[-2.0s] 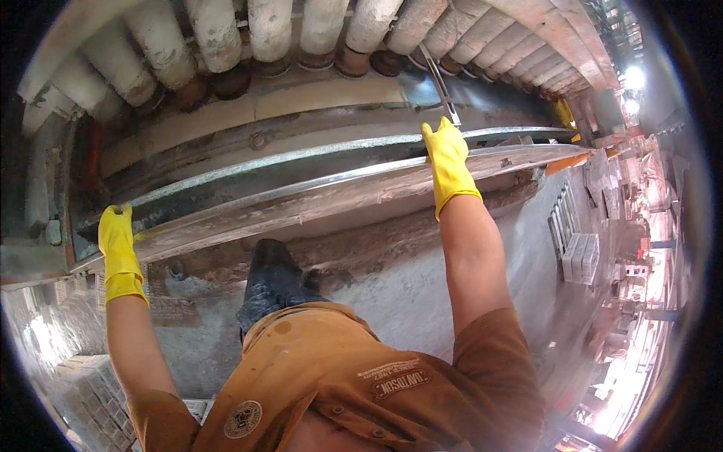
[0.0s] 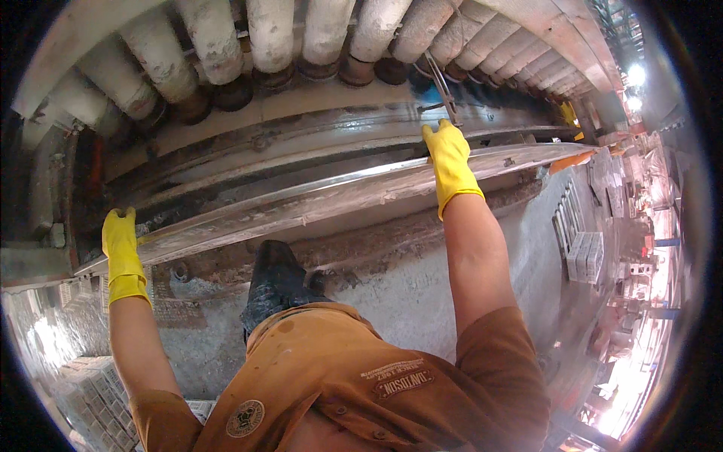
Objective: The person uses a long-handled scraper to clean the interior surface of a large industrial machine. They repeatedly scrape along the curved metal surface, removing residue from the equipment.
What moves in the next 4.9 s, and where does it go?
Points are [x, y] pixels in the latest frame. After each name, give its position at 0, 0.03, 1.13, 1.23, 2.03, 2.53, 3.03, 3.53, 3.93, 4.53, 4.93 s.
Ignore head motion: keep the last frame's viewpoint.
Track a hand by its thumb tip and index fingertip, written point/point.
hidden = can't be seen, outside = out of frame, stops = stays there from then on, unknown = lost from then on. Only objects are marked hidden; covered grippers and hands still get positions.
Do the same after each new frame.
right hand: [425, 125]/[439, 130] [425, 125]/[439, 130] [427, 124]/[442, 124] [428, 124]/[443, 123] [428, 125]/[442, 127] [428, 125]/[446, 118] [428, 123]/[444, 122] [429, 121]/[445, 119] stops

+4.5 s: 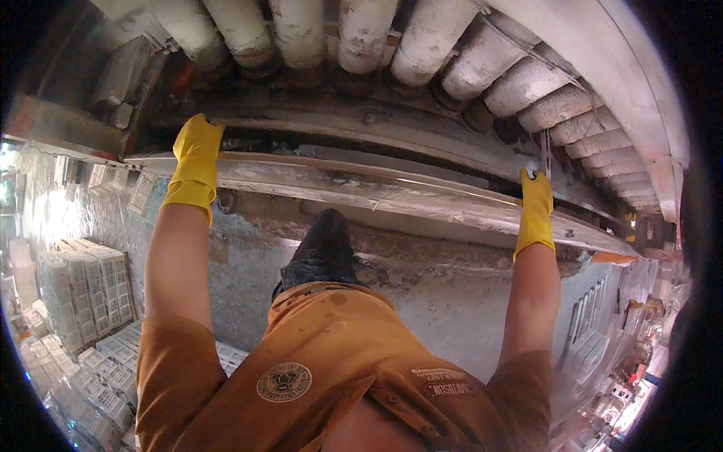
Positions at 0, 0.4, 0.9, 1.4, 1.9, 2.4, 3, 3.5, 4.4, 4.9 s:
left hand: [220, 120]/[206, 120] [220, 121]/[207, 123] [221, 121]/[204, 120] [222, 123]/[206, 122] [223, 123]/[206, 123] [223, 122]/[206, 123] [221, 120]/[205, 121] [219, 122]/[205, 124] [215, 117]/[204, 120] [251, 111]/[235, 109]

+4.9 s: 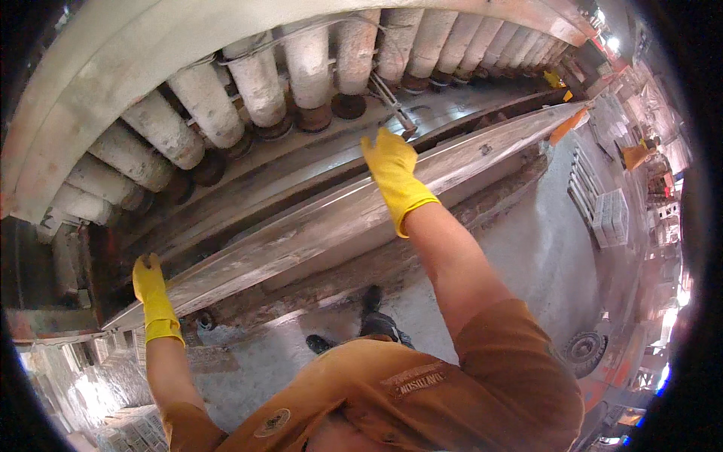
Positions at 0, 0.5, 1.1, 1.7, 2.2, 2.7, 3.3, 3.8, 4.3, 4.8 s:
left hand: [155, 250]/[147, 252] [187, 226]/[176, 232] [191, 231]/[181, 234] [199, 233]/[187, 236] [208, 240]/[195, 245] [215, 262]/[202, 265] [221, 269]/[207, 272] [205, 283]/[192, 280] [184, 287]/[172, 290] [184, 287]/[173, 291]
right hand: [368, 138]/[385, 138] [355, 153]/[363, 142] unknown

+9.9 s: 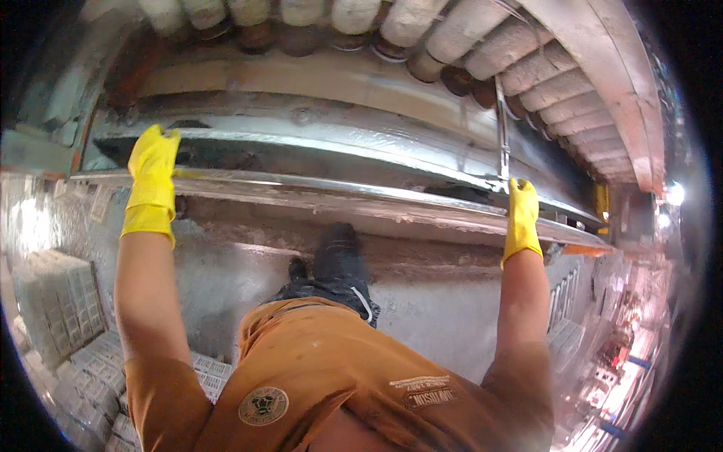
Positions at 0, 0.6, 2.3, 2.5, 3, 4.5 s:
left hand: [173, 131]/[158, 130] [171, 130]/[157, 132] [174, 123]/[161, 124] [174, 125]/[160, 127] [172, 129]/[160, 132] [333, 130]/[310, 126]
right hand: [510, 178]/[519, 182] [508, 177]/[516, 181] [505, 169]/[516, 174] [505, 172]/[515, 177] [505, 173]/[513, 179] [489, 173]/[491, 167]

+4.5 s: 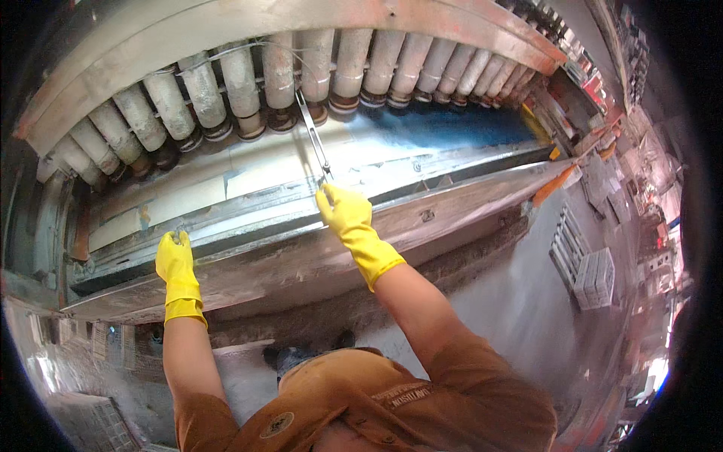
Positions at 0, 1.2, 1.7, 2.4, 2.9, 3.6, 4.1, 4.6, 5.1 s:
left hand: [182, 232]/[172, 236] [171, 230]/[158, 233] [165, 230]/[155, 235] [163, 221]/[151, 226] [163, 204]/[154, 211] [167, 217]/[155, 221] [168, 226]/[156, 230] [173, 234]/[164, 240] [175, 241]/[163, 244]
right hand: [317, 193]/[325, 185] [587, 31]/[550, 4] [385, 163]/[394, 163] [382, 161]/[395, 158] [373, 150]/[387, 148] [381, 160]/[392, 160] [384, 166]/[396, 166] [388, 174]/[401, 172] [391, 179]/[406, 171]

